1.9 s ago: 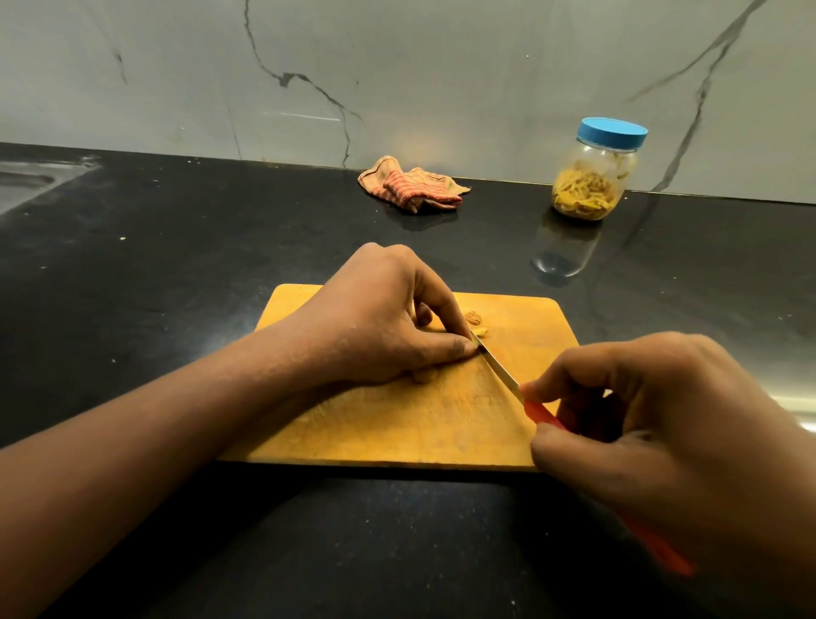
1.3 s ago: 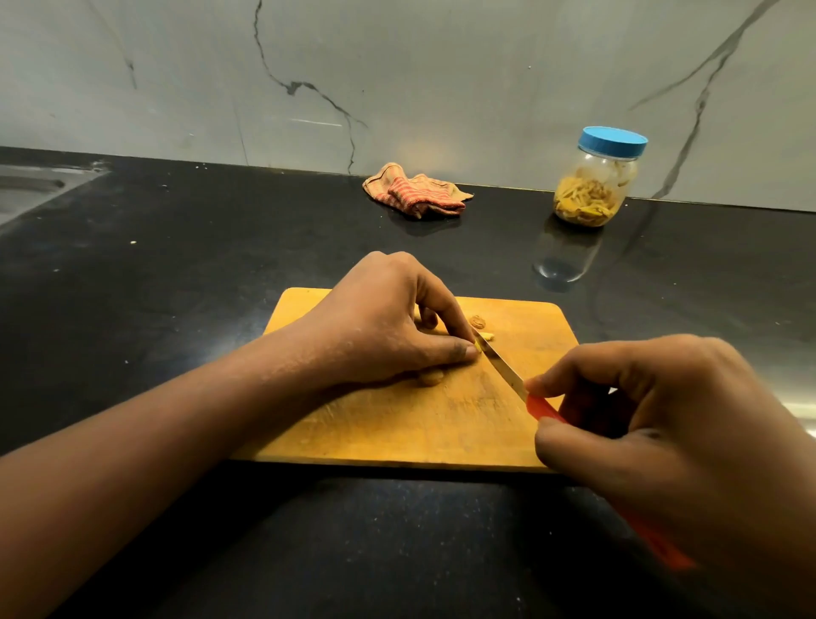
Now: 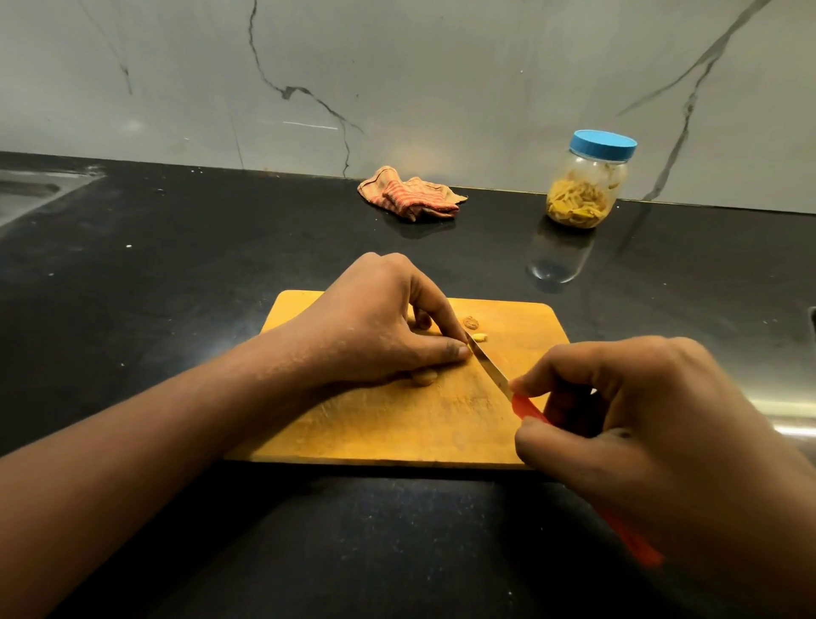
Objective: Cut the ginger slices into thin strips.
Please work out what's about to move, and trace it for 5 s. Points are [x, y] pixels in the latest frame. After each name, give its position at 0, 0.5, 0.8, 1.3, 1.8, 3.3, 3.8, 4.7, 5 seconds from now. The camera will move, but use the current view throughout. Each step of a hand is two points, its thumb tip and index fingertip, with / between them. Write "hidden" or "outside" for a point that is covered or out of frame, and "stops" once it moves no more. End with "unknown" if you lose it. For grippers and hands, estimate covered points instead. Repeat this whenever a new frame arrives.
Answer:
red-handled knife: [527, 408] [514, 400] [555, 413] [516, 402] [535, 432] [514, 408] [525, 419] [555, 396] [593, 392]
left hand: [475, 346]/[477, 340] [475, 345]/[475, 339] [471, 345]/[474, 340] [466, 348]/[476, 340] [466, 348]/[473, 340] [452, 337]/[509, 276] [462, 343]/[494, 262] [471, 311]/[486, 306] [465, 320]/[501, 289]
right hand: [509, 450]/[501, 420] [500, 430]/[489, 406] [539, 454]/[533, 427] [506, 439]/[493, 410] [526, 476]/[512, 438] [503, 449]/[489, 413] [519, 462]/[502, 425] [552, 426]/[537, 397] [593, 425]/[577, 390]

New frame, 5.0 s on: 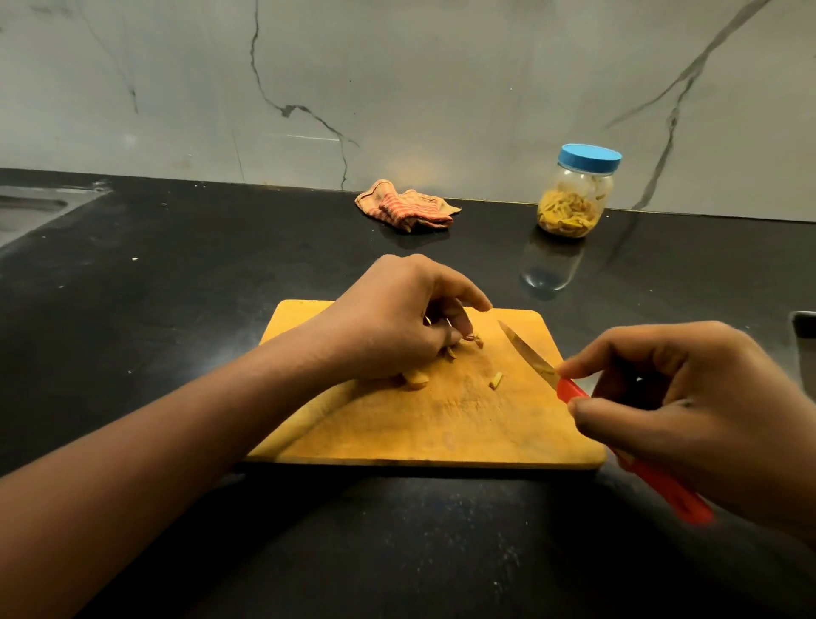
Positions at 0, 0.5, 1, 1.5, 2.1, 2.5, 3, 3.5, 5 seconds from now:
red-handled knife: [571, 392] [571, 388] [545, 426] [538, 423] [525, 424] [523, 421] [502, 412] [516, 447] [502, 381]
yellow ginger slice: [450, 354] [469, 364] [467, 367] hidden hidden hidden hidden hidden hidden
small brown ginger slice: [468, 337] [467, 338] [467, 340] [479, 358] [475, 364] [475, 365] [477, 364] [476, 358] hidden
left hand: [456, 327]/[490, 297] [476, 343]/[506, 301] [470, 334]/[479, 329] [486, 357]/[487, 340] [485, 363]/[482, 356] [483, 365]/[482, 358] [482, 363]/[484, 359] [483, 354]/[480, 351] [440, 354]/[458, 344]
right hand: [571, 423]/[557, 390] [575, 419]/[558, 386] [539, 469]/[523, 414] [533, 458]/[520, 424] [514, 457]/[503, 423] [509, 453]/[501, 421] [490, 442]/[482, 414] [505, 488]/[493, 452] [493, 405]/[487, 375]

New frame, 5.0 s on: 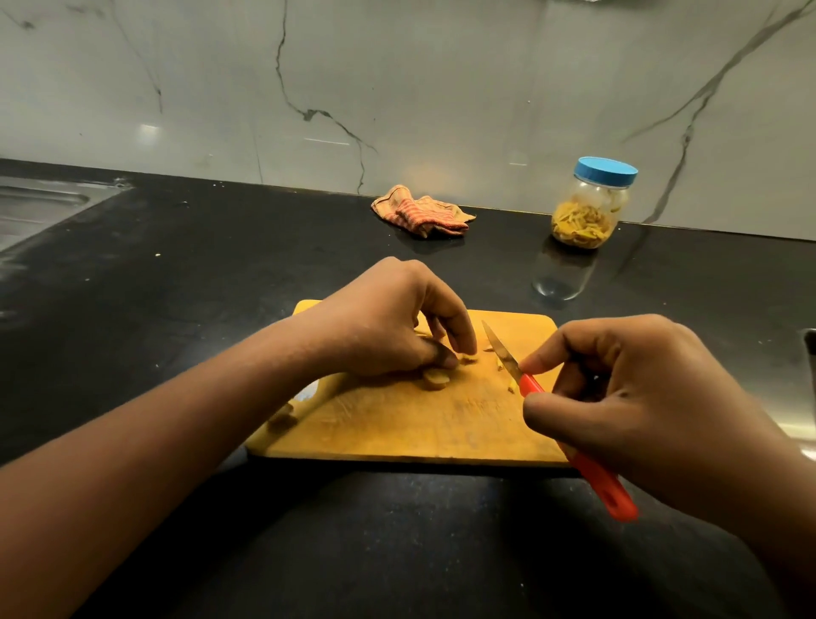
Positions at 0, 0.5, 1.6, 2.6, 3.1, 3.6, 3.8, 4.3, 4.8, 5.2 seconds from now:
red-handled knife: [532, 387] [530, 418] [522, 404] [533, 408] [516, 407] [537, 425] [530, 408] [509, 404] [495, 386] [522, 403]
left hand: [462, 358]/[481, 350] [476, 355]/[475, 351] [483, 355]/[487, 349] [475, 354]/[476, 350] [478, 354]/[482, 352] [477, 353]/[478, 349] [475, 355]/[478, 351] [472, 356]/[480, 354] [471, 356]/[480, 355] [463, 360]/[477, 358]
right hand: [524, 409]/[515, 380] [518, 456]/[509, 417] [511, 441]/[503, 410] [519, 449]/[511, 416] [502, 436]/[492, 409] [525, 469]/[517, 437] [515, 451]/[508, 416] [493, 436]/[486, 404] [478, 406]/[468, 380] [509, 437]/[506, 409]

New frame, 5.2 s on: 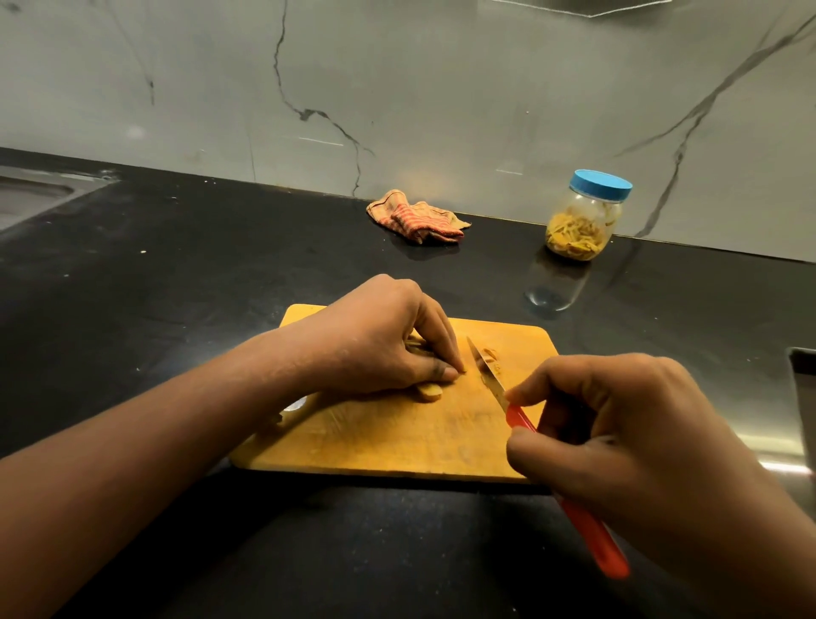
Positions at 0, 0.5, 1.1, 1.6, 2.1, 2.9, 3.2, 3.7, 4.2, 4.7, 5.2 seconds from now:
red-handled knife: [519, 420] [502, 421] [507, 431] [502, 427] [527, 440] [507, 416] [506, 417] [511, 417] [506, 429] [489, 406] [507, 422]
thick round ginger slice: [430, 391] [430, 391] [430, 391] hidden hidden [430, 393] [444, 388] [451, 378] [459, 374] stops
left hand: [457, 372]/[471, 370] [454, 370]/[470, 368] [456, 365]/[471, 364] [480, 384]/[483, 379] [469, 380]/[475, 379] [429, 397]/[440, 384] [452, 395]/[448, 381] [462, 385]/[457, 355] [465, 376]/[465, 370] [466, 375]/[467, 371] [465, 375]/[460, 370]
right hand: [504, 456]/[502, 426] [487, 450]/[480, 422] [484, 450]/[485, 423] [487, 452]/[484, 427] [513, 472]/[508, 438] [502, 444]/[491, 412] [498, 450]/[488, 409] [498, 450]/[493, 415] [491, 467]/[480, 436] [458, 412]/[453, 382] [485, 461]/[484, 431]

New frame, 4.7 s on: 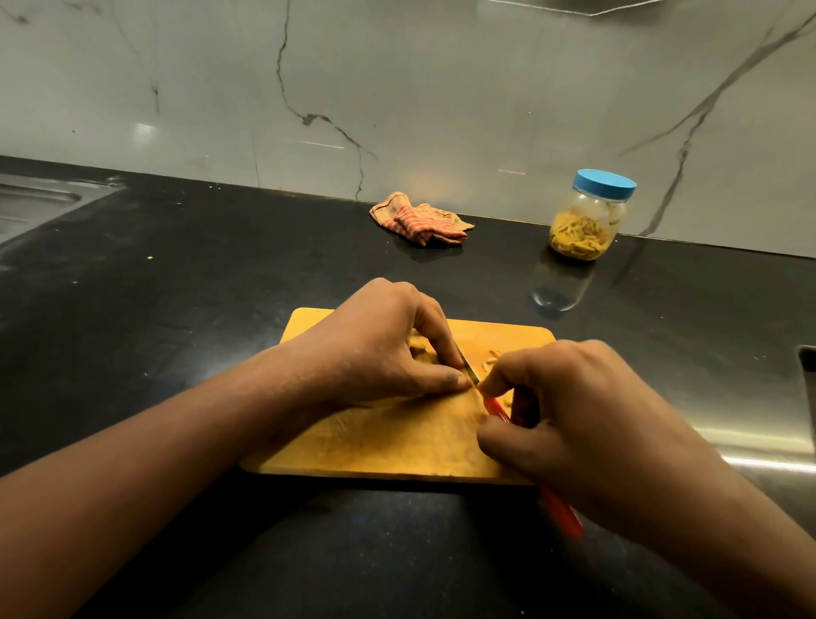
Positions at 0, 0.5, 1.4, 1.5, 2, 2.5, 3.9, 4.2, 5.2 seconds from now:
red-handled knife: [495, 408] [513, 424] [500, 432] [514, 445] [503, 430] [487, 414] [497, 426] stops
thick round ginger slice: [468, 375] [465, 377] [464, 375] [463, 375] [463, 376] [462, 375] [459, 376] [458, 376] [446, 371]
left hand: [472, 377]/[472, 373] [470, 377]/[465, 372] [466, 376]/[464, 373] [465, 375]/[463, 372] [461, 375]/[465, 368] [461, 375]/[463, 370] [461, 378]/[462, 375] [459, 377]/[459, 379] [440, 374]/[455, 376]
right hand: [463, 414]/[458, 384] [492, 464]/[490, 433] [477, 452]/[463, 419] [498, 478]/[479, 448] [492, 470]/[473, 431] [458, 425]/[449, 392] [477, 449]/[466, 416] [466, 435]/[454, 398] [478, 450]/[466, 418]

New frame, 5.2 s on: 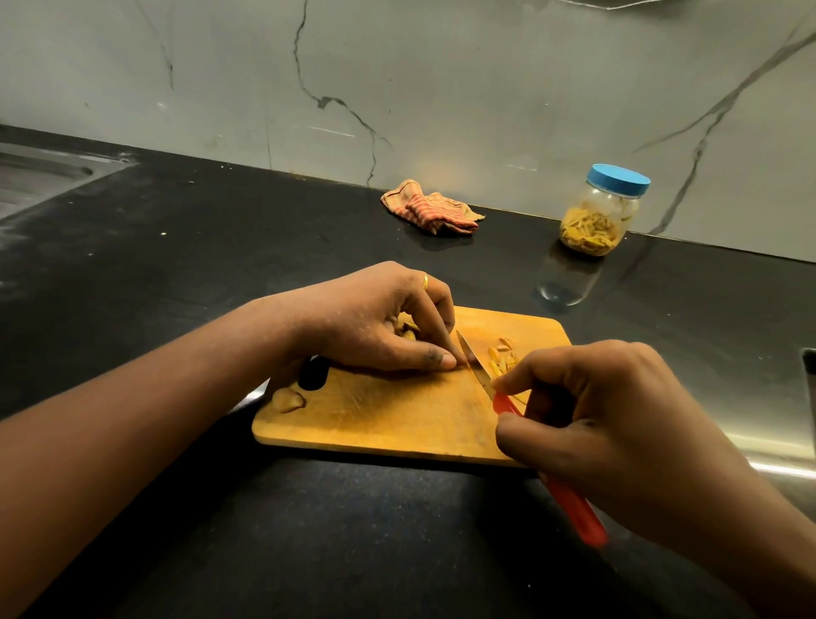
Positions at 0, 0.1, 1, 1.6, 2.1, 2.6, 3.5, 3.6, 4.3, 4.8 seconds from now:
red-handled knife: [506, 406] [503, 402] [520, 418] [469, 493] [385, 484] [526, 361] [522, 411] [531, 418] [508, 406] [492, 393]
round ginger slice: hidden hidden hidden [426, 358] [426, 358] [428, 358] [451, 344] [452, 342] [456, 346] [457, 348]
left hand: [452, 358]/[466, 361] [452, 359]/[466, 362] [453, 344]/[463, 345] [446, 332]/[457, 329] [435, 321]/[445, 319] [419, 365]/[444, 350] [460, 352]/[455, 335] [460, 352]/[455, 334] [457, 347]/[461, 338] [457, 350]/[462, 344]
right hand: [492, 430]/[480, 400] [489, 427]/[477, 397] [511, 453]/[496, 418] [450, 537]/[442, 502] [365, 545]/[349, 490] [535, 391]/[517, 354] [506, 445]/[491, 408] [514, 455]/[500, 414] [497, 446]/[484, 411] [465, 407]/[458, 374]

